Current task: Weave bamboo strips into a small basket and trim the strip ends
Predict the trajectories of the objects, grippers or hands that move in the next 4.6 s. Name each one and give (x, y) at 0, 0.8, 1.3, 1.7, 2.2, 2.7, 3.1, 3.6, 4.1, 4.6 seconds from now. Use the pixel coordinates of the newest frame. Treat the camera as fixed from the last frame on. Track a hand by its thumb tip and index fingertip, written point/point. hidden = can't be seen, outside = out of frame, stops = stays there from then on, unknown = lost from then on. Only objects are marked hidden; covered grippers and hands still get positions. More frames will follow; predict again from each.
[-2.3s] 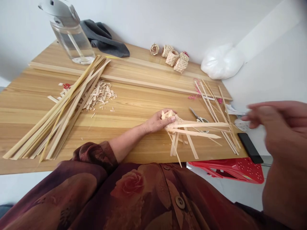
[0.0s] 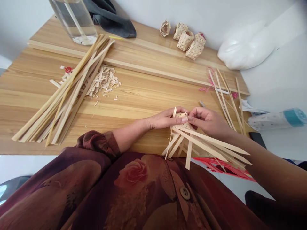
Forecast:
half-woven bamboo basket with loose strip ends: (180, 126) (181, 126) (173, 106) (178, 111) (179, 114) (177, 110) (178, 112) (181, 111) (182, 114) (184, 118)
left hand: (190, 120)/(189, 118) (192, 124)/(184, 118) (173, 90)/(173, 95) (184, 102)/(177, 100) (185, 105)/(178, 103) (181, 100)/(176, 101) (183, 102)/(176, 103) (185, 104)/(179, 101) (186, 107)/(181, 105) (188, 110)/(184, 109)
right hand: (182, 119)/(192, 122) (184, 117)/(190, 124) (277, 100)/(263, 108) (180, 119)/(179, 118) (178, 117)/(180, 120) (222, 119)/(216, 118) (178, 133)/(178, 125) (196, 120)/(192, 122) (195, 126)/(206, 116) (191, 135)/(203, 138)

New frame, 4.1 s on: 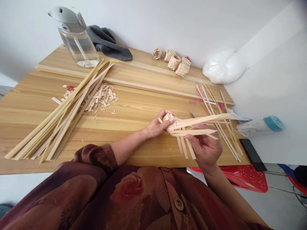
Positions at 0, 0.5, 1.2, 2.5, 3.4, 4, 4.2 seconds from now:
half-woven bamboo basket with loose strip ends: (174, 125) (175, 129) (175, 125) (177, 128) (178, 132) (179, 130) (179, 134)
left hand: (176, 119)/(172, 116) (178, 122)/(176, 120) (178, 127)/(174, 118) (181, 134)/(176, 123) (177, 138)/(181, 128) (179, 136)/(180, 121) (180, 138)/(182, 126)
right hand: (186, 135)/(194, 126) (182, 145)/(193, 146) (194, 143)/(194, 141) (193, 135)/(189, 132) (188, 135)/(190, 144) (182, 140)/(182, 146) (182, 141)/(184, 154)

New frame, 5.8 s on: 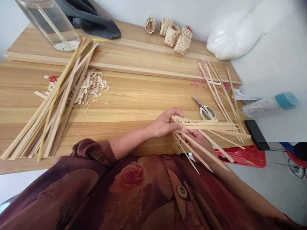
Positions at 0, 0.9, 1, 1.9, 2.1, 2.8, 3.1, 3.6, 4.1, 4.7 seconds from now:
half-woven bamboo basket with loose strip ends: (181, 123) (181, 126) (181, 123) (178, 118) (181, 118) (176, 115) (174, 115) (160, 104) stops
left hand: (183, 126)/(182, 118) (181, 133)/(184, 119) (182, 131)/(183, 117) (179, 131)/(181, 111) (177, 126)/(182, 105) (183, 118)/(179, 109) (182, 116)/(177, 109) (160, 89)/(162, 91) (159, 86)/(159, 94) (163, 90)/(161, 98)

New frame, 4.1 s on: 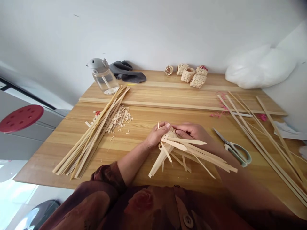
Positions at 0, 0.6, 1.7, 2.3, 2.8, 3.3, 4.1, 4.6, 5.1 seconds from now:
half-woven bamboo basket with loose strip ends: (170, 140) (172, 140) (172, 143) (171, 143) (166, 127) (158, 122) (168, 125) (173, 126) (168, 138)
left hand: (172, 124)/(173, 129) (177, 127)/(176, 132) (177, 129)/(176, 135) (180, 134)/(175, 133) (161, 115)/(165, 121) (150, 112)/(162, 113) (151, 113)/(166, 120) (168, 118)/(169, 122) (164, 136)/(165, 130)
right hand: (176, 132)/(168, 129) (179, 135)/(180, 138) (176, 130)/(180, 132) (175, 129)/(180, 133) (177, 121)/(178, 130) (189, 183)/(198, 192) (191, 135)/(190, 131) (192, 138)/(191, 135) (196, 136)/(195, 132)

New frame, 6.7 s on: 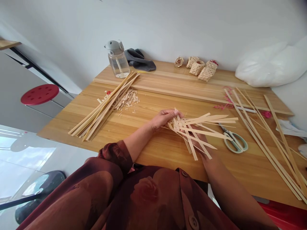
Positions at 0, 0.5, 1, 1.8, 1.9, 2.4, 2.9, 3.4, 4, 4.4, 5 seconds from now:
half-woven bamboo basket with loose strip ends: (177, 124) (176, 125) (175, 124) (172, 127) (173, 127) (174, 125) (175, 125) (176, 125) (178, 123) (179, 122) (178, 117)
left hand: (179, 111)/(182, 117) (178, 111)/(179, 117) (179, 110)/(179, 116) (179, 112)/(179, 109) (182, 118)/(180, 114) (178, 111)/(174, 113) (179, 119)/(175, 119) (178, 120)/(182, 117) (178, 115)/(180, 114) (181, 113)/(178, 111) (177, 109)/(178, 108)

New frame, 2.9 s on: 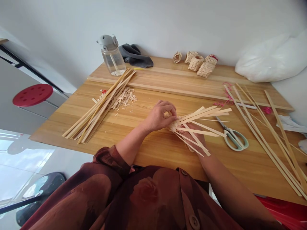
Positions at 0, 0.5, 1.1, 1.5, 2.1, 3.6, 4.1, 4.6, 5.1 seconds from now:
half-woven bamboo basket with loose strip ends: (175, 125) (176, 124) (178, 122) (179, 121) (177, 116) (178, 116) (175, 113) (175, 112) (175, 110)
left hand: (178, 118)/(174, 118) (177, 119)/(181, 116) (177, 114)/(180, 113) (180, 111)/(178, 109) (176, 108)/(177, 106) (176, 106)/(179, 106) (173, 105)/(174, 105) (174, 109)/(177, 100) (174, 108)/(176, 100)
right hand: (176, 128)/(176, 130) (175, 130)/(174, 127) (180, 124)/(181, 123) (183, 124)/(182, 124) (247, 117)/(227, 114) (271, 113)/(219, 117) (187, 127)/(188, 122) (192, 118)/(188, 120) (193, 116)/(191, 119)

